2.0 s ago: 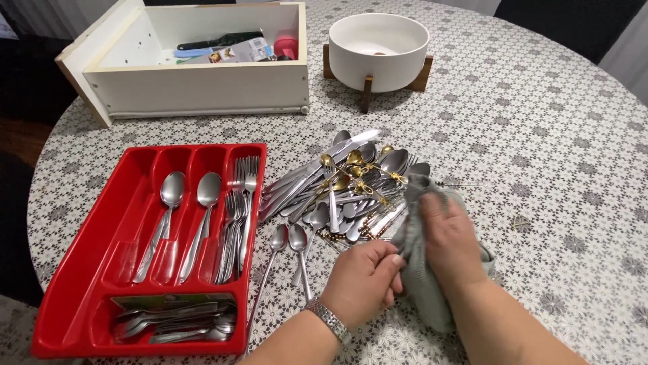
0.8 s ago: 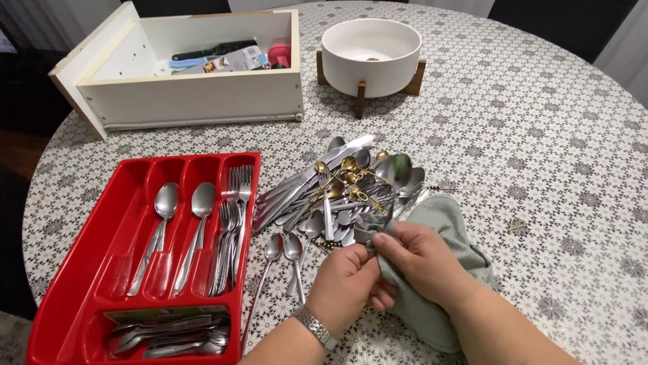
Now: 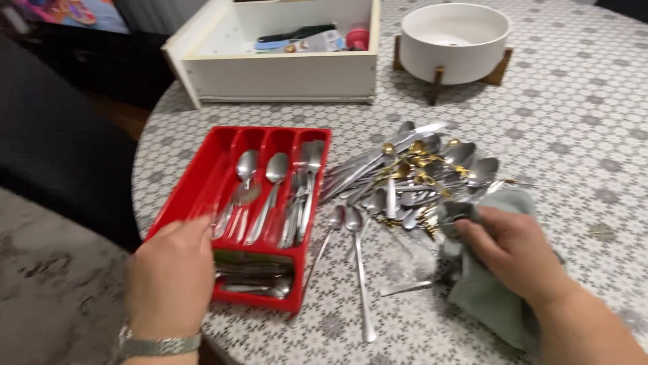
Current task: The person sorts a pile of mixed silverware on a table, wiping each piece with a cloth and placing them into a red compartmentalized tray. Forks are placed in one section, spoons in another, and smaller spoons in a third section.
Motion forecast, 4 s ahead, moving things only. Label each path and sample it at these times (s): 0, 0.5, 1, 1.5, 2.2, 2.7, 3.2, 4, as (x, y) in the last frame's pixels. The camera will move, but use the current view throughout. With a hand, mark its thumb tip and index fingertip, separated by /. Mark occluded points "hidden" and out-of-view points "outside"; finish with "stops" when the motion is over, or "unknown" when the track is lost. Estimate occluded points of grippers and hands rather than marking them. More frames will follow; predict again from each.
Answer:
gray-green cloth: (488, 269) (490, 272) (492, 269) (495, 269) (492, 267) (493, 268) (495, 265) (498, 257)
small silver teaspoon: (418, 286) (418, 286) (418, 286) (418, 286) (418, 286) (418, 286) (418, 286) (426, 228)
left hand: (199, 234)/(206, 221) (194, 260)/(189, 281) (216, 267)/(216, 269) (215, 276)/(220, 268) (215, 277)/(215, 266) (210, 274)/(208, 277) (327, 255)/(324, 268) (426, 240)/(422, 246)
right hand: (460, 224)/(467, 239) (471, 219)/(477, 233) (478, 218)/(475, 221) (486, 214)/(481, 217) (484, 213)/(479, 218) (485, 213)/(479, 217) (491, 209)/(487, 218) (506, 206)/(506, 199)

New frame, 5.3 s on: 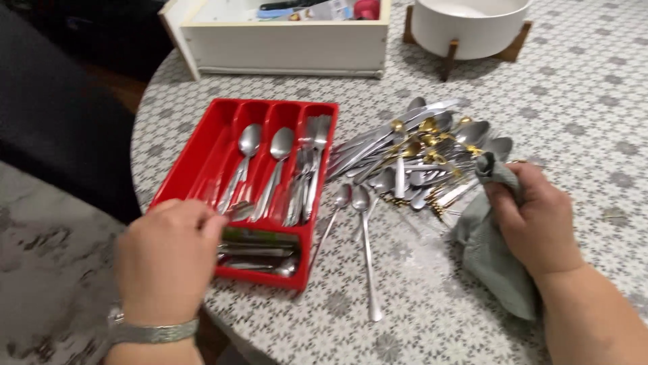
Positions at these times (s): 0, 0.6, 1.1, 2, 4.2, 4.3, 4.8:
gray-green cloth: (496, 241) (491, 246) (492, 243) (503, 253) hidden (533, 233) (534, 241)
red cutlery tray: (248, 189) (248, 189) (248, 189) (248, 189) (248, 189) (248, 189) (242, 208)
left hand: (222, 221)/(211, 239) (232, 247)/(230, 241) (350, 228)/(352, 232) (452, 238)/(448, 241) (221, 251)/(217, 254) (218, 253)/(211, 249) (249, 296)/(236, 281)
right hand: (494, 188)/(498, 180) (484, 192)/(489, 185) (489, 190)/(492, 183) (455, 190)/(470, 225) unknown

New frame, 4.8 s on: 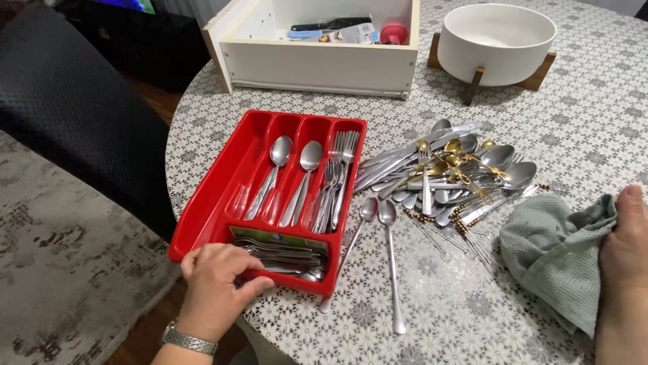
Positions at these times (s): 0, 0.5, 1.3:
red cutlery tray: (276, 200) (282, 174) (292, 163)
long-handled silver spoon: (348, 249) (348, 249) (404, 217)
left hand: (275, 287)/(263, 272) (301, 247)/(290, 241) (426, 255)/(407, 253)
right hand: (633, 187)/(617, 214) (639, 198)/(611, 227) (642, 181)/(602, 207)

